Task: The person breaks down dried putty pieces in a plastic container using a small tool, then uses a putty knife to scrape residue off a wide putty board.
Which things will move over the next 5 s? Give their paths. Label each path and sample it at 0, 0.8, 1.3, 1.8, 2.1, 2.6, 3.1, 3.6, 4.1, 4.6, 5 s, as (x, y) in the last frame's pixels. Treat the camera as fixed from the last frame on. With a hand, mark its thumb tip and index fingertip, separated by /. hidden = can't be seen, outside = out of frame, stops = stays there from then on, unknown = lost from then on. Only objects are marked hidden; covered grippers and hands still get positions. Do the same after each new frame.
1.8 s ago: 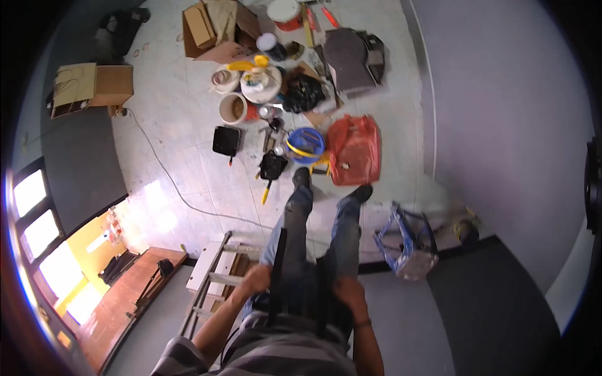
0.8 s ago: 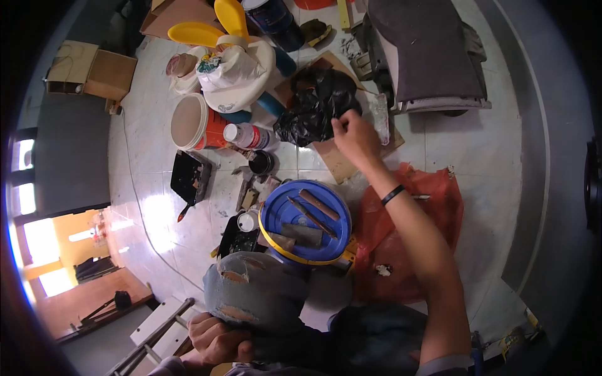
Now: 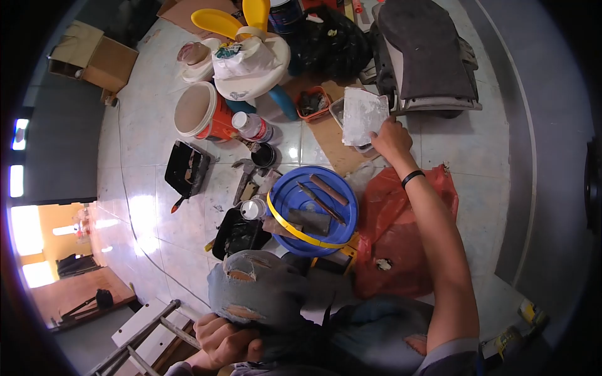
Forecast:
clear plastic container with dried putty: (340, 115) (345, 131) (392, 142) (439, 148) stops
red putty scraper with white smears: hidden hidden hidden hidden hidden (489, 282) (455, 285) (447, 251) (423, 234) (429, 244) (442, 226)
white putty-coated scraper: (364, 117) (366, 132) (418, 154) (499, 167) (489, 194) (498, 323) (461, 298) (462, 307) (475, 311) (475, 302) (486, 308)
left hand: (257, 339)/(248, 334) (248, 347)/(239, 344) (258, 350)/(249, 348) (246, 344)/(241, 339) (205, 317)/(205, 296) (502, 314)/(500, 253) (472, 325)/(496, 271) (463, 269)/(468, 258) (437, 235)/(436, 232) (449, 255)/(453, 246) (445, 273)/(459, 273)
right hand: (373, 132)/(389, 124) (386, 145)/(393, 141) (444, 162)/(441, 163) (508, 195)/(502, 196) (506, 211)/(496, 209) (481, 302)/(466, 302) (461, 316)/(459, 300) (463, 336)/(465, 318) (467, 343)/(469, 330) (463, 331)/(465, 323) (471, 346)/(481, 339)

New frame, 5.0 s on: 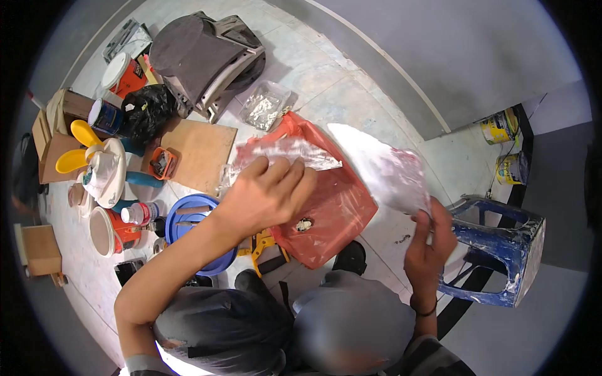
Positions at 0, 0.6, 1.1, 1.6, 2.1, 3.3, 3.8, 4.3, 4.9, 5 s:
clear plastic container with dried putty: (265, 105) (265, 105) (265, 105) (265, 105) (263, 105) (282, 191) (289, 206) (288, 218) (293, 220) (289, 226)
red putty scraper with white smears: (287, 155) (282, 157) (305, 191) (308, 201) (308, 201) (362, 192) (343, 188) (361, 182) (370, 194) (375, 195)
white putty-coated scraper: (384, 169) (378, 174) (384, 186) (372, 182) (356, 191) (326, 244) stops
left hand: (290, 185)/(301, 172) (289, 189)/(300, 171) (302, 206)/(302, 193) (236, 117)/(225, 122) (244, 111)/(246, 118) (231, 166)/(252, 169) (243, 178)/(259, 185) (248, 188)/(263, 195) (252, 192)/(266, 189) (252, 199)/(269, 197)
right hand: (420, 213)/(423, 197) (400, 206)/(402, 194) (403, 210)/(404, 201) (395, 200)/(394, 196) (378, 208)/(392, 194) (380, 207)/(380, 198) (358, 204)/(359, 197) (377, 195)/(372, 188) (384, 214)/(381, 204) (389, 213)/(387, 198)

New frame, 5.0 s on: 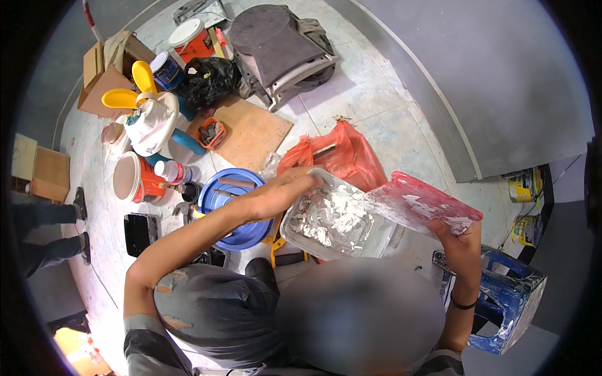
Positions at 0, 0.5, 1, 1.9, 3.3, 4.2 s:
clear plastic container with dried putty: (337, 217) (337, 227) (343, 228) (345, 244) (351, 229) (360, 223)
red putty scraper with white smears: (423, 204) (420, 211) (420, 228) (408, 227) (426, 252) (387, 245)
left hand: (317, 181)/(327, 186) (321, 199)/(333, 205) (330, 199)/(341, 202) (335, 220)/(345, 223) (336, 202)/(353, 204) (336, 204)/(357, 202)
right hand: (430, 222)/(430, 211) (432, 226)/(430, 217) (424, 244)/(427, 237) (414, 243)/(415, 235) (434, 270)/(439, 257) (412, 278)/(410, 257)

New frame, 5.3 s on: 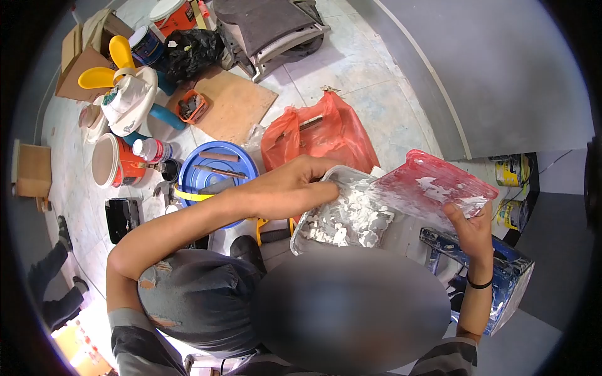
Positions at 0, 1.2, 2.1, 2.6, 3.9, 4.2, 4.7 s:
clear plastic container with dried putty: (350, 214) (353, 182) (293, 125) (100, 198) (129, 290) (140, 314) (114, 290)
red putty scraper with white smears: (433, 190) (413, 187) (448, 159) (335, 170) stops
left hand: (340, 195)/(357, 188) (348, 140)/(356, 147) (253, 96)/(259, 104) (74, 228)/(87, 208) (121, 316)/(127, 303) (133, 332)/(140, 323) (104, 311)/(110, 300)
right hand: (444, 206)/(447, 189) (416, 213)/(418, 202) (465, 176)/(464, 165) (299, 143)/(303, 123) (130, 205)/(128, 198) (145, 260)/(145, 257) (171, 122)/(179, 109)

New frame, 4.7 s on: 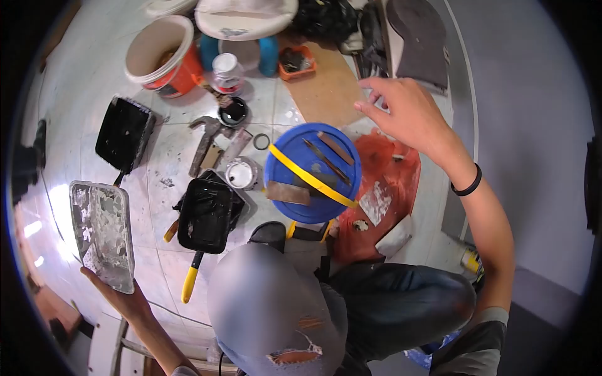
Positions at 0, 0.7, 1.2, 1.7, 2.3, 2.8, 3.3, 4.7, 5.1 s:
clear plastic container with dried putty: (102, 235) (152, 247) (158, 237) (156, 242) (156, 237) (405, 282) (392, 282) (373, 284) (372, 284)
small thin metal tool: hidden hidden hidden (317, 37) (421, 78) (506, 145) (433, 289) (376, 283) (376, 282)
left hand: (82, 269)/(90, 245) (96, 314)/(112, 243) (97, 280)/(115, 240) (101, 283)/(119, 248) (96, 280)/(115, 245) (370, 293)/(375, 214) (397, 266)/(391, 265) (366, 276)/(370, 270) (365, 276)/(370, 271)
right hand: (363, 102)/(370, 93) (369, 253)/(378, 242) (322, 40)/(325, 36) (329, 36)/(325, 31) (302, 36)/(304, 37) (521, 141)/(517, 127) (432, 293)/(432, 290) (375, 289)/(375, 287) (375, 289)/(374, 287)

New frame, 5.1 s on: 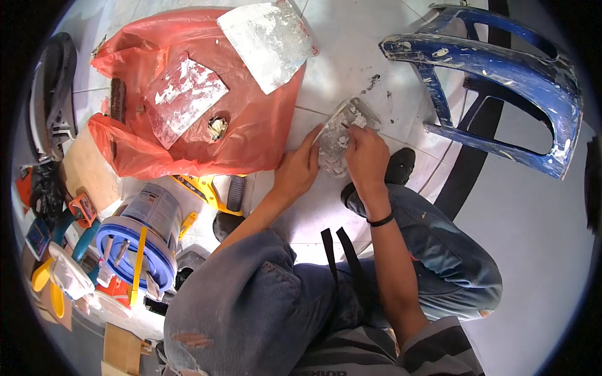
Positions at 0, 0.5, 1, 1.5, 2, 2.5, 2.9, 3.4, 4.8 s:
small thin metal tool: (345, 126) (334, 136) (336, 131) (337, 131) (346, 123) (338, 121) (335, 123) (330, 119) (331, 126)
right hand: (355, 136)/(352, 132) (345, 146)/(345, 138) (344, 147)/(343, 137) (344, 143)/(345, 138) (346, 144)/(345, 131) (345, 140)/(342, 126) (343, 139)/(340, 125) (336, 138)/(333, 122) (336, 137)/(337, 127)

